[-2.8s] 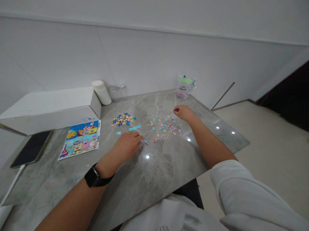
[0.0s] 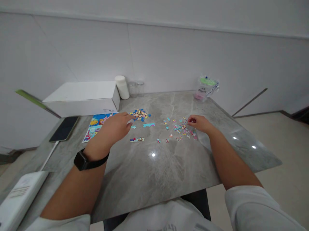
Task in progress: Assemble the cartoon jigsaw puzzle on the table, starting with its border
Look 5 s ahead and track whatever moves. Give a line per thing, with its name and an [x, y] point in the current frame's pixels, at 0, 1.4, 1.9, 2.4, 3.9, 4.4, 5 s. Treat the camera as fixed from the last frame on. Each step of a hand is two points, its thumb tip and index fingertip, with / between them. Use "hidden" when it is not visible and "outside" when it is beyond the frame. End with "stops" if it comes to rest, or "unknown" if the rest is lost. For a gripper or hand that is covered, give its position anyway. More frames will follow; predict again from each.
small light-blue puzzle piece: [188, 122] [136, 122] [135, 123] [134, 123] [137, 126] stops
left hand: [131, 123]/[134, 119] [128, 128]/[133, 128] [131, 130]/[133, 130] [132, 130]/[133, 130] [151, 153]/[152, 149] [149, 159]/[154, 151] [149, 158]/[153, 151]
right hand: [188, 124]/[188, 124] [139, 124]/[137, 125] [138, 124]/[137, 125] [138, 124]/[137, 125] [190, 119]/[188, 119] [189, 123]/[185, 122] [189, 127]/[185, 127]

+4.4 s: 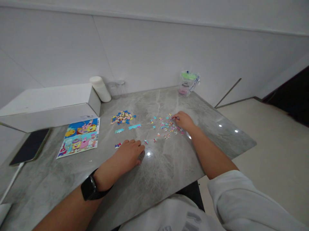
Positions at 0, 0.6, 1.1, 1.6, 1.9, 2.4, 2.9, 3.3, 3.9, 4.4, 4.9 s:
small light-blue puzzle piece: hidden hidden hidden hidden hidden hidden [167, 121] [164, 121] [119, 117] [114, 124] [120, 126]
left hand: [138, 163]/[142, 154] [138, 162]/[142, 153] [138, 161]/[142, 154] [138, 162]/[143, 154] [138, 162]/[143, 154] [138, 161]/[143, 154] [138, 161]/[143, 154] [139, 160]/[143, 153] [122, 126]/[123, 123] [126, 123]/[126, 125] [129, 128]/[129, 122]
right hand: [176, 119]/[172, 118] [175, 123]/[172, 124] [180, 123]/[175, 123] [181, 123]/[175, 124] [176, 124]/[169, 124] [171, 124]/[165, 124] [168, 125]/[165, 123] [165, 123]/[165, 123] [132, 115]/[134, 114] [128, 123]/[131, 121] [129, 125]/[132, 125]

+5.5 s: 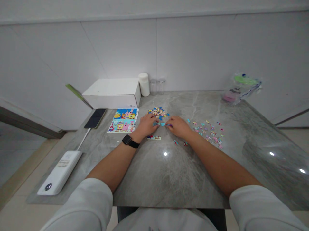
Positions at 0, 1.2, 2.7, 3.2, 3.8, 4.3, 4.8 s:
small light-blue puzzle piece: [166, 124] [167, 124] [176, 124] stops
small light-blue puzzle piece: hidden hidden hidden hidden hidden [195, 127] [186, 129]
left hand: [158, 126]/[159, 123] [160, 127]/[162, 127] [160, 126]/[163, 124] [170, 142]/[174, 141] [174, 146]/[177, 145] [176, 146]/[177, 146] [160, 121]/[161, 119]
right hand: [168, 126]/[166, 125] [168, 126]/[167, 125] [170, 122]/[166, 120] [204, 108]/[200, 108] [201, 131]/[196, 129] [197, 130]/[193, 128] [187, 132]/[186, 129]

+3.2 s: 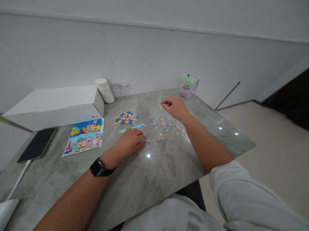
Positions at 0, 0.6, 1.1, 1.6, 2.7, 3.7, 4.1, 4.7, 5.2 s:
small light-blue puzzle piece: hidden hidden [163, 123] [156, 127] [128, 119] [126, 121] [126, 128] [126, 130] hidden
left hand: [143, 143]/[146, 141] [147, 145]/[150, 144] [149, 146]/[150, 145] [128, 126]/[129, 124] [127, 121]/[127, 124] [123, 124]/[124, 124] [122, 133]/[124, 131] [125, 135]/[126, 133] [127, 136]/[127, 133]
right hand: [164, 105]/[161, 106] [168, 125]/[164, 125] [165, 126]/[162, 124] [157, 129]/[156, 127] [130, 119]/[127, 117] [130, 123]/[125, 120] [131, 129]/[128, 129] [130, 130]/[128, 131] [134, 129]/[131, 127]

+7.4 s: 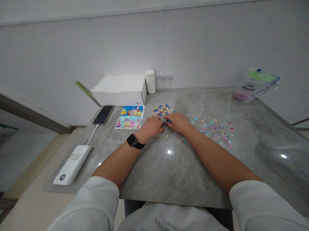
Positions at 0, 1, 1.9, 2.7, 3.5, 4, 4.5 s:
long light-blue puzzle border strip: [166, 121] [169, 122] [169, 122] [170, 122] [169, 122] [176, 121] [176, 121]
left hand: [164, 128]/[163, 125] [165, 130]/[165, 124] [166, 130]/[165, 124] [156, 123]/[157, 122] [157, 122]/[160, 119] [169, 122]/[171, 119] [182, 127]/[183, 125]
right hand: [167, 123]/[163, 119] [174, 122]/[173, 120] [173, 122]/[172, 121] [179, 122]/[177, 121] [177, 123]/[175, 121] [214, 103]/[210, 103] [241, 125]/[237, 121]

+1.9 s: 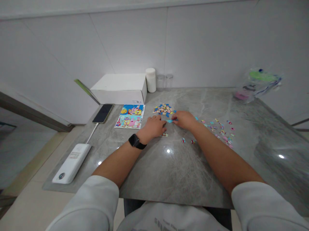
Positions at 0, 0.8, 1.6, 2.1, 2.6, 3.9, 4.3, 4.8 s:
long light-blue puzzle border strip: [169, 121] [170, 122] [169, 121] [176, 121] stops
left hand: [166, 129]/[166, 124] [156, 122]/[158, 121] [157, 121]/[160, 119] [169, 121]/[172, 119] [183, 127]/[184, 124] [203, 129]/[202, 127] [197, 128]/[202, 129] [194, 136]/[199, 134]
right hand: [174, 121]/[172, 120] [179, 122]/[177, 121] [178, 122]/[175, 121] [215, 103]/[212, 103] [242, 125]/[237, 121] [215, 132]/[210, 128] [218, 131]/[209, 128] [218, 134]/[208, 131]

